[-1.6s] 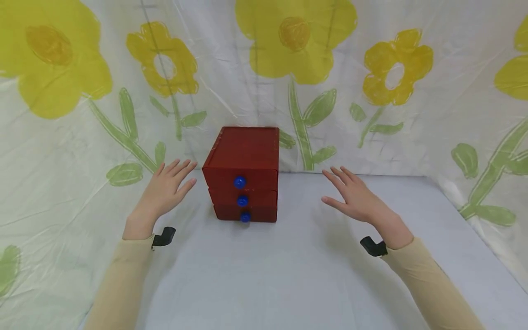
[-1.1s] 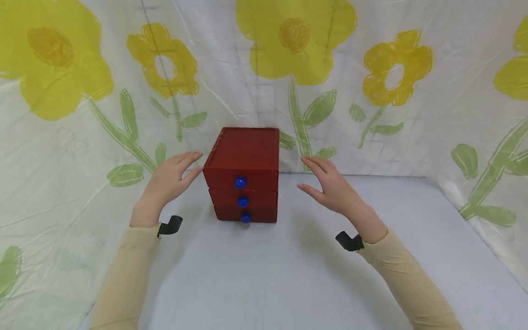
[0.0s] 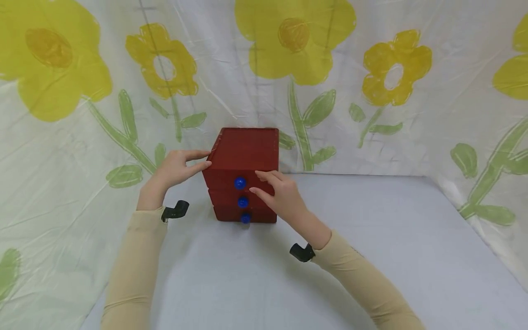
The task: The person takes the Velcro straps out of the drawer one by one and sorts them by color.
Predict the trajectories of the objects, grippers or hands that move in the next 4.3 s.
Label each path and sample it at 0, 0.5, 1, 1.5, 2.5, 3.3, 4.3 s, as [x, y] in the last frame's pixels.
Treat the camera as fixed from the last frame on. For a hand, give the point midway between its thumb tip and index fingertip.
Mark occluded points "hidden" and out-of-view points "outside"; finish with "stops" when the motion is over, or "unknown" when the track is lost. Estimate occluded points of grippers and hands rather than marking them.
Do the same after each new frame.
red drawer with blue knob: [240, 181] [240, 181] [240, 181] [241, 180] [241, 181] [238, 190] [237, 196]
right hand: [250, 183] [241, 190] [237, 191] [237, 190] [237, 191] [234, 202] [233, 214]

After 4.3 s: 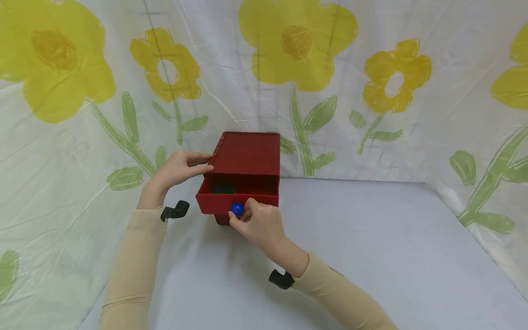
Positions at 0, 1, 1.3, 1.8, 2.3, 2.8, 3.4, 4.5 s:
right hand: [234, 217] [232, 227] [231, 232] [231, 232] [235, 232] [250, 215] [258, 191] [235, 206]

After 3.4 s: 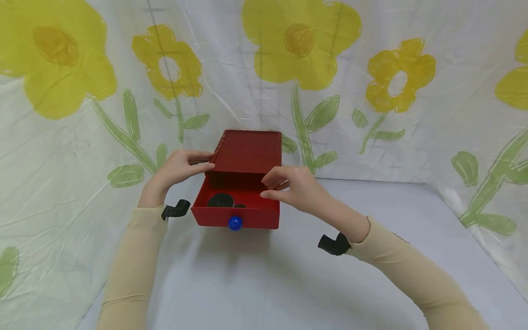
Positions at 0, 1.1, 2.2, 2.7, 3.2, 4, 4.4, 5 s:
small black Velcro roll: [240, 206] [240, 206] [240, 205] [242, 203] [245, 198] [281, 177] [304, 177] [317, 184]
right hand: [260, 191] [237, 205] [234, 210] [236, 207] [242, 200] [279, 180] [301, 179] [315, 185]

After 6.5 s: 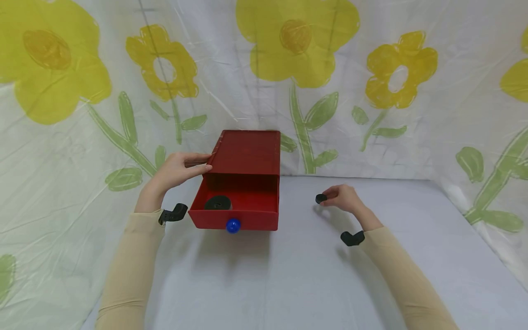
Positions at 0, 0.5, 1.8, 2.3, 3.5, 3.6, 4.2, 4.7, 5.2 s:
right hand: [319, 200] [322, 205] [328, 203] [323, 196] [283, 190] [279, 189] [252, 186] [234, 187] [223, 192]

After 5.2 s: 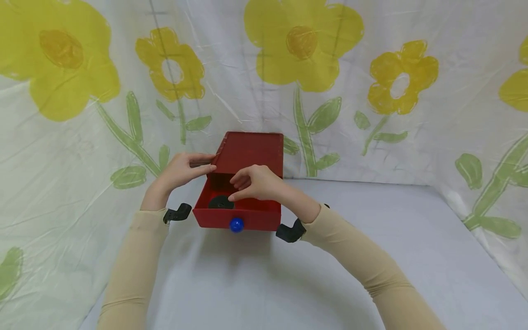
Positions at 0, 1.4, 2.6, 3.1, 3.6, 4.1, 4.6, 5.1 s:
large black Velcro roll: [221, 203] [222, 203] [231, 199] [246, 193] [265, 187] [283, 183] [298, 184] [311, 191]
right hand: [227, 191] [221, 204] [229, 200] [243, 194] [263, 188] [280, 185] [296, 186] [309, 192]

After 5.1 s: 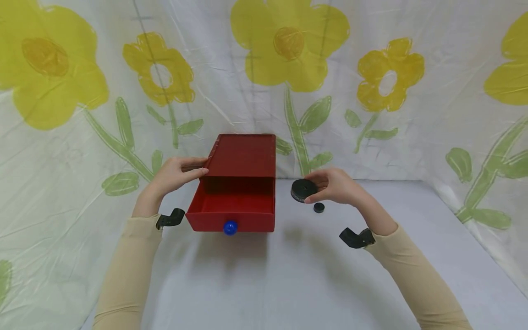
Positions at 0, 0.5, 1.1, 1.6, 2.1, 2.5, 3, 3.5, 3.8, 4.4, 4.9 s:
large black Velcro roll: [304, 191] [319, 194] [329, 194] [333, 199] [336, 202] [338, 205] [338, 207] stops
right hand: [301, 191] [316, 194] [327, 194] [332, 198] [335, 201] [336, 203] stops

